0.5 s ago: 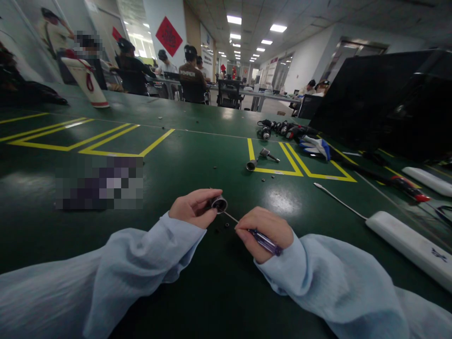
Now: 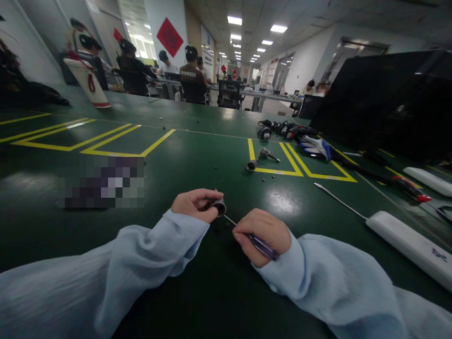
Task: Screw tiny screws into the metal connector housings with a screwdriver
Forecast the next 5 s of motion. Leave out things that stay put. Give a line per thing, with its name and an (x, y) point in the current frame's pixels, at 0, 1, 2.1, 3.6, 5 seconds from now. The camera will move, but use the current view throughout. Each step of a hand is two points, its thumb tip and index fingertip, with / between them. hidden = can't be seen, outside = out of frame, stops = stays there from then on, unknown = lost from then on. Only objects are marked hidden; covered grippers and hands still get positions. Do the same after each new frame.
purple-handled screwdriver: (254, 240) (275, 227) (257, 243) (261, 236) (264, 231)
tiny dark screw: (228, 224) (239, 230) hidden hidden hidden
tiny dark screw: (218, 231) (218, 231) (218, 231) (232, 235) hidden
left hand: (218, 208)/(223, 195) (221, 207)/(223, 194) (223, 206)/(223, 196) (222, 216)/(220, 204) (224, 211)/(223, 195)
right hand: (238, 236)/(234, 238) (253, 212)/(258, 239) (241, 236)/(235, 239) (239, 224)/(238, 242) (249, 225)/(243, 232)

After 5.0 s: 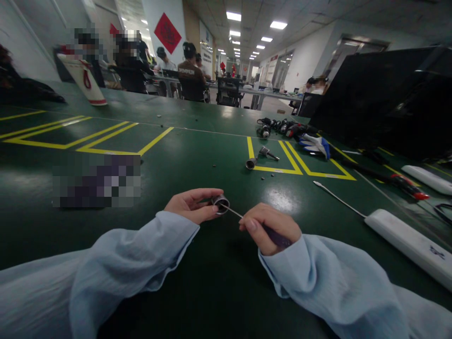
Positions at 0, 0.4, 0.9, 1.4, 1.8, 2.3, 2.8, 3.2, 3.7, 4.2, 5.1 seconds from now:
purple-handled screwdriver: (262, 229) (259, 233) (259, 238) (257, 241) (257, 242) (258, 242) (259, 235) (259, 219) (259, 221) (262, 222) (258, 210)
left hand: (222, 209)/(221, 193) (226, 210)/(222, 200) (222, 209)/(223, 200) (218, 208)/(221, 204) (220, 209)/(224, 203) (219, 209)/(223, 203) (222, 211)/(222, 200) (224, 212)/(222, 199) (222, 211)/(220, 199) (220, 212)/(219, 202) (223, 210)/(220, 197)
right hand: (247, 223)/(241, 230) (242, 228)/(237, 233) (240, 231)/(236, 235) (238, 237)/(234, 240) (239, 234)/(235, 236) (239, 238)/(235, 240) (242, 230)/(239, 238) (244, 208)/(239, 218) (244, 211)/(240, 222) (247, 212)/(242, 225) (247, 200)/(242, 211)

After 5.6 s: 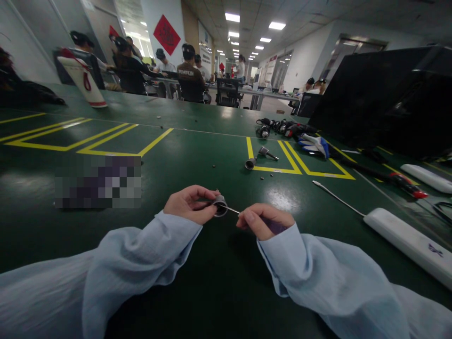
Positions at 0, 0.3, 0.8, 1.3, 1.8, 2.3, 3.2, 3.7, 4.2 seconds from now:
purple-handled screwdriver: (258, 221) (257, 230) (254, 242) (254, 242) (249, 244) (232, 179) (241, 170) stops
metal connector housing: (219, 205) (221, 207) (219, 208) (219, 208) (219, 204) (219, 166) (223, 167) (222, 167) (217, 167)
left hand: (222, 208)/(215, 199) (222, 209)/(213, 204) (219, 209)/(211, 206) (219, 209)/(213, 206) (217, 206)/(209, 205) (219, 164)/(215, 163) (222, 167)/(228, 161) (226, 176)/(228, 161) (227, 174)/(220, 170)
right hand: (244, 214)/(239, 220) (240, 224)/(236, 230) (237, 233)/(233, 239) (236, 235)/(233, 238) (232, 236)/(229, 238) (222, 174)/(222, 178) (233, 161)/(231, 169) (239, 158)/(236, 167) (242, 157)/(239, 167)

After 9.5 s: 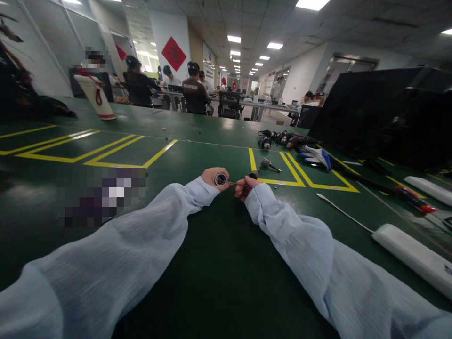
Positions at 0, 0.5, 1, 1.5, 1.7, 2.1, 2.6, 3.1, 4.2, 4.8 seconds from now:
right hand: (243, 175)/(239, 183) (239, 181)/(236, 188) (242, 177)/(239, 185) (240, 176)/(237, 185) (242, 176)/(239, 184) (239, 178)/(237, 186) (239, 180)/(236, 186) (242, 177)/(240, 185) (245, 177)/(242, 184) (255, 176)/(255, 183)

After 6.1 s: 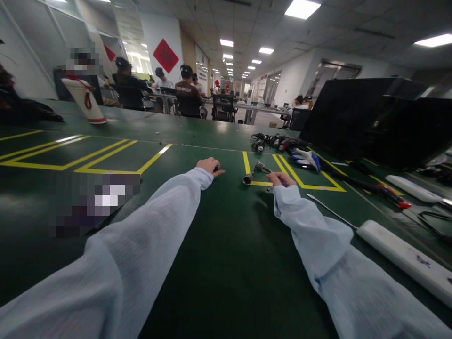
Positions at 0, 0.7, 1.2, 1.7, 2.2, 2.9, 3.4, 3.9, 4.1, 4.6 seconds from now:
purple-handled screwdriver: (278, 181) (264, 184) (264, 185) (257, 199) (238, 229) (249, 222) (250, 221) (266, 219) stops
metal connector housing: (216, 168) (251, 167) (238, 173) stops
metal connector housing: (248, 179) (248, 179) (256, 183) (243, 203) (222, 231) (220, 218) (219, 213) (218, 217) stops
left hand: (223, 172)/(218, 169) (252, 166)/(248, 168) (261, 186)/(261, 180) (243, 206)/(253, 194) (216, 239)/(232, 216) (222, 230)/(233, 225) (221, 231)/(231, 229) (220, 228)/(224, 206) stops
right hand: (269, 174)/(269, 176) (250, 189)/(257, 182) (254, 190)/(256, 184) (251, 203)/(251, 199) (234, 237)/(229, 229) (237, 231)/(237, 220) (240, 228)/(237, 224) (253, 207)/(251, 221) stops

